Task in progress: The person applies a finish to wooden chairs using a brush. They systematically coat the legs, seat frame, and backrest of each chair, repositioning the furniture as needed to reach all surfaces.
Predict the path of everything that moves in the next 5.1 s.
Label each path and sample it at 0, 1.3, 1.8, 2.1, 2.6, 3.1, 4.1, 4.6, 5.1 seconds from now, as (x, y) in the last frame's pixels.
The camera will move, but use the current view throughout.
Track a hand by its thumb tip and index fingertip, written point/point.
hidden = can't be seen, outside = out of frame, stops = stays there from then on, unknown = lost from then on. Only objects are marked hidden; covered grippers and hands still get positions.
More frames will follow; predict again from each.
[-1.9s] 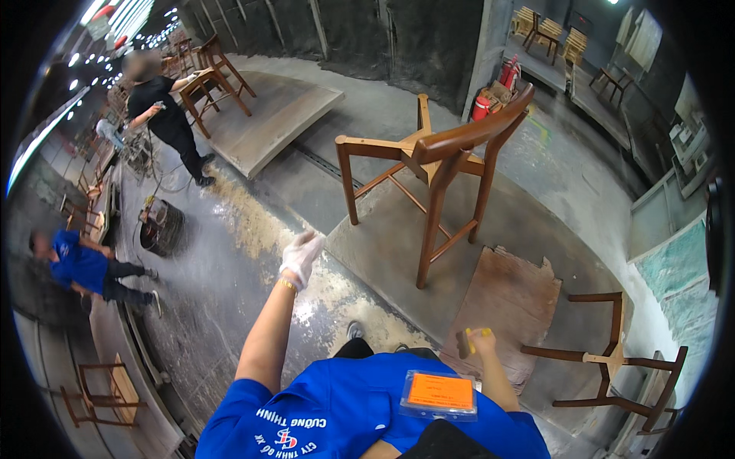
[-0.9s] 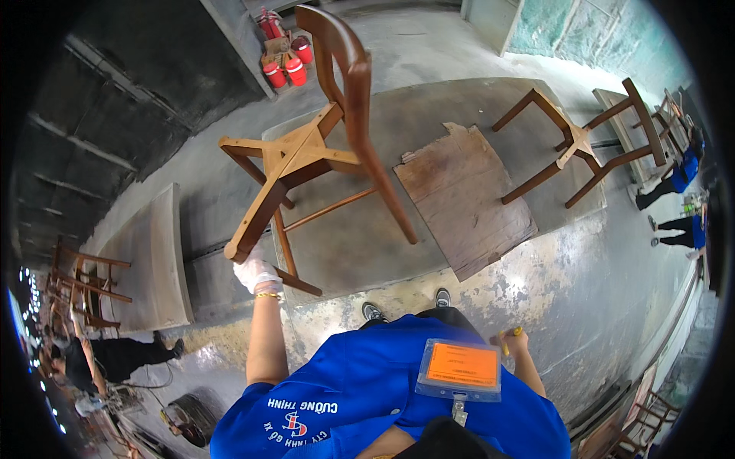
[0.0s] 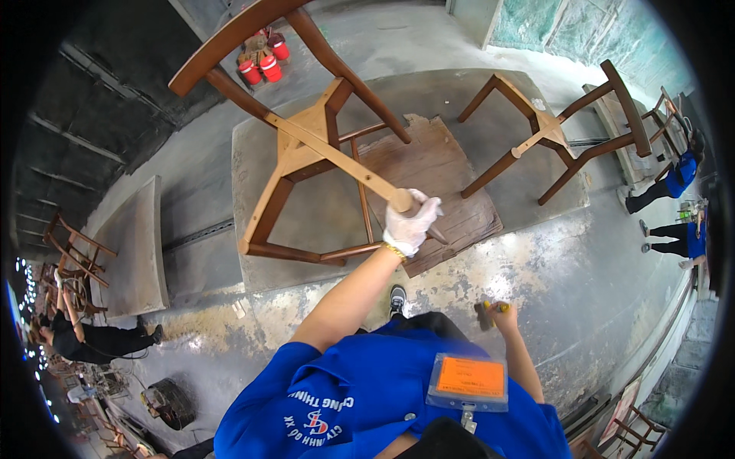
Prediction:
brown wooden chair frame: (310, 140) (374, 110) (357, 107) (368, 110) (378, 111) (380, 111) (378, 107) (386, 75) (372, 50)
yellow-handled paintbrush: (490, 312) (456, 49) (287, 31) (364, 2) (405, 85) (341, 53) (485, 120) (483, 169) (483, 153)
left hand: (434, 202)/(425, 205) (354, 196)/(342, 171) (343, 196)/(332, 179) (346, 195)/(334, 176) (349, 196)/(336, 177) (345, 193)/(335, 177) (338, 182)/(324, 178) (296, 108)/(287, 106) (289, 63)/(284, 62)
right hand: (490, 309)/(490, 310) (467, 67)/(466, 62) (301, 40)/(298, 39) (364, 16)/(359, 13) (418, 84)/(414, 84) (362, 67)/(361, 65) (501, 134)/(505, 134) (494, 177)/(497, 176) (493, 168)/(495, 167)

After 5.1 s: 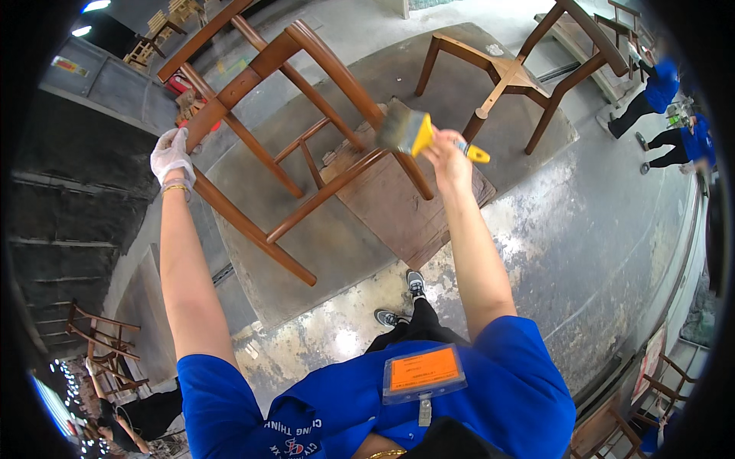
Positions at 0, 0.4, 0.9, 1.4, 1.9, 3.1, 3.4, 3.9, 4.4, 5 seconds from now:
brown wooden chair frame: (264, 71) (259, 72) (256, 75) (254, 77) (253, 80) (254, 81) (258, 83) (264, 80) (254, 111) (257, 111)
yellow-handled paintbrush: (423, 134) (400, 94) (411, 68) (383, 125) (395, 149) (220, 170) (330, 293) (335, 281) (341, 157) (331, 116)
left hand: (184, 130)/(180, 130) (187, 122)/(185, 122) (195, 118)/(191, 119) (198, 112)/(194, 115) (197, 110)/(198, 112) (175, 105)/(203, 115) (186, 95)/(211, 108) (216, 106)/(223, 112) (230, 154)/(233, 154) (228, 160)/(226, 155)
right hand: (441, 147)/(443, 145) (414, 90)/(415, 87) (422, 77)/(418, 72) (395, 143)/(384, 141) (387, 170)/(379, 169) (247, 192)/(238, 195) (335, 294)/(326, 295) (346, 283)/(340, 288) (344, 150)/(340, 152) (325, 120)/(323, 120)

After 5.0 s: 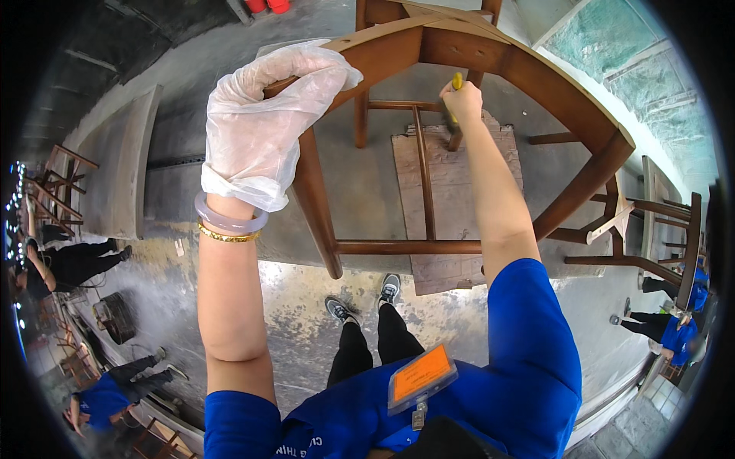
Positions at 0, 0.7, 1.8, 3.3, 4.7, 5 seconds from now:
brown wooden chair frame: (442, 44) (472, 74) (471, 153) (392, 138) (366, 69) (349, 77)
yellow-handled paintbrush: (454, 98) (429, 127) (475, 330) (474, 313) (502, 233) (517, 194)
left hand: (338, 80)/(342, 68) (359, 96)/(360, 80) (426, 215)/(411, 218) (286, 134)/(294, 158) (215, 73)/(216, 102) (222, 68)/(224, 96)
right hand: (444, 95)/(441, 94) (440, 150)/(433, 150) (481, 332)/(485, 329) (482, 310)/(486, 310) (504, 230)/(502, 228) (522, 209)/(527, 210)

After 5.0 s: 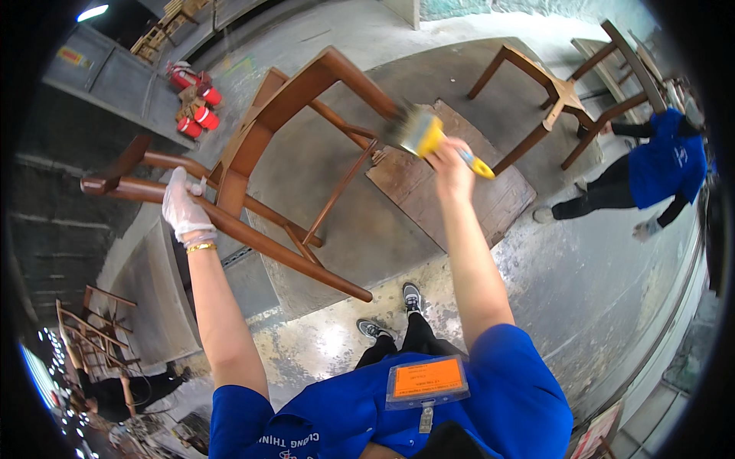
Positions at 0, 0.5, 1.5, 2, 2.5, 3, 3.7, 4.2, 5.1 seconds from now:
brown wooden chair frame: (255, 138) (267, 143) (279, 123) (293, 123) (292, 121) (286, 131) (294, 123) stops
yellow-handled paintbrush: (432, 138) (347, 139) (303, 176) (351, 192) (281, 191) (289, 192) (290, 178) (375, 254) (494, 320)
left hand: (177, 170)/(187, 186) (187, 174)/(199, 178) (163, 162)/(172, 162) (175, 141)/(182, 155) (180, 143)/(187, 155) (178, 144)/(185, 160) (184, 137)/(193, 146) (173, 127)/(177, 125) (181, 123)/(186, 150)
right hand: (445, 146)/(450, 144) (355, 150)/(351, 146) (330, 181)/(335, 175) (367, 206)/(370, 205) (299, 197)/(297, 200) (306, 188)/(307, 190) (308, 188)/(308, 189) (384, 254)/(388, 251) (499, 309)/(502, 311)

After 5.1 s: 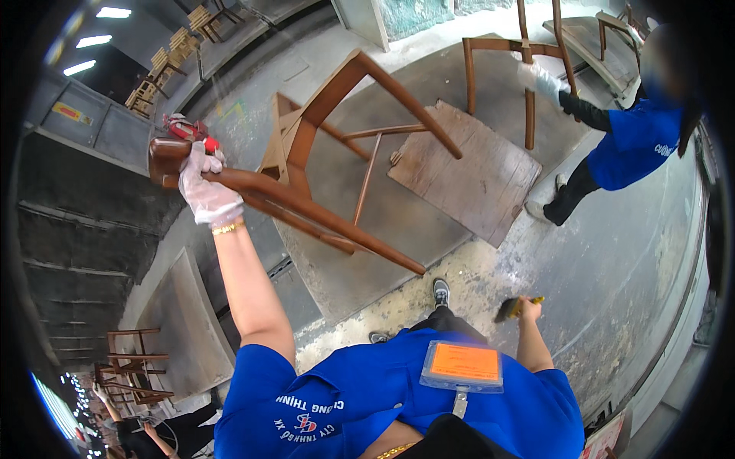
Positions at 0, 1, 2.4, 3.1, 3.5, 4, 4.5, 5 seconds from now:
brown wooden chair frame: (296, 140) (346, 132) (364, 113) (364, 113) (364, 113) (374, 124) (356, 99) (329, 96)
yellow-handled paintbrush: (516, 308) (479, 86) (375, 206) (463, 114) (475, 113) (426, 153) (421, 128) (372, 87)
left hand: (197, 144)/(204, 166) (431, 89)/(414, 83) (301, 345)/(297, 342) (309, 343)/(305, 340) (318, 326)/(313, 324) (351, 145)/(341, 134) (305, 66)/(310, 71) (282, 51)/(288, 59)
right hand: (519, 296)/(522, 297) (472, 117)/(474, 122) (379, 198)/(387, 201) (475, 135)/(482, 133) (485, 130)/(488, 130) (430, 167)/(434, 172) (418, 141)/(422, 145) (384, 103)/(382, 102)

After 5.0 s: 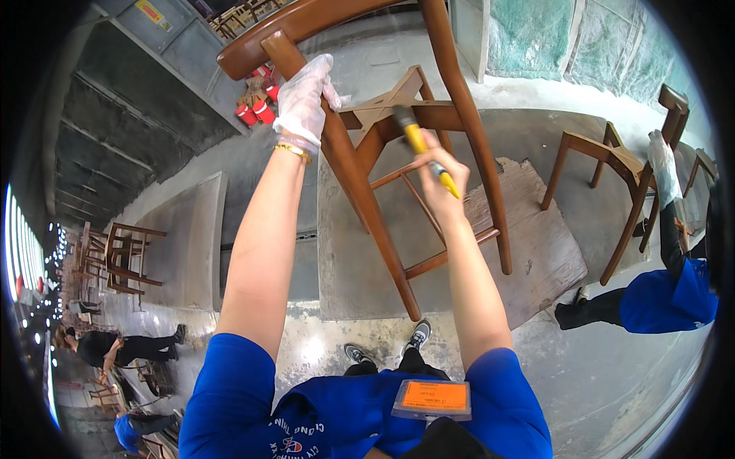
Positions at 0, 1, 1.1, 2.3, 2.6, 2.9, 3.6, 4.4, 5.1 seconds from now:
brown wooden chair frame: (381, 119) (390, 94) (393, 92) (400, 88) (391, 92) (385, 88) (381, 79) (377, 86) (409, 84)
yellow-handled paintbrush: (418, 142) (471, 228) (492, 212) (538, 260) (535, 183) (537, 230) (519, 225) (450, 289) (472, 331)
left hand: (326, 60)/(331, 71) (328, 28)/(331, 35) (326, 25)/(331, 31) (336, 29)/(340, 35) (331, 29)/(333, 35) (325, 31)/(324, 38) (326, 25)/(321, 32) (338, 17)/(334, 21) (355, 24)/(352, 27)
right hand: (423, 167)/(420, 167) (472, 234)/(468, 233) (481, 239)/(479, 238) (543, 243)/(545, 247) (546, 198)/(549, 197) (541, 220)/(542, 224) (511, 234)/(509, 235) (460, 290)/(464, 290) (476, 328)/(479, 328)

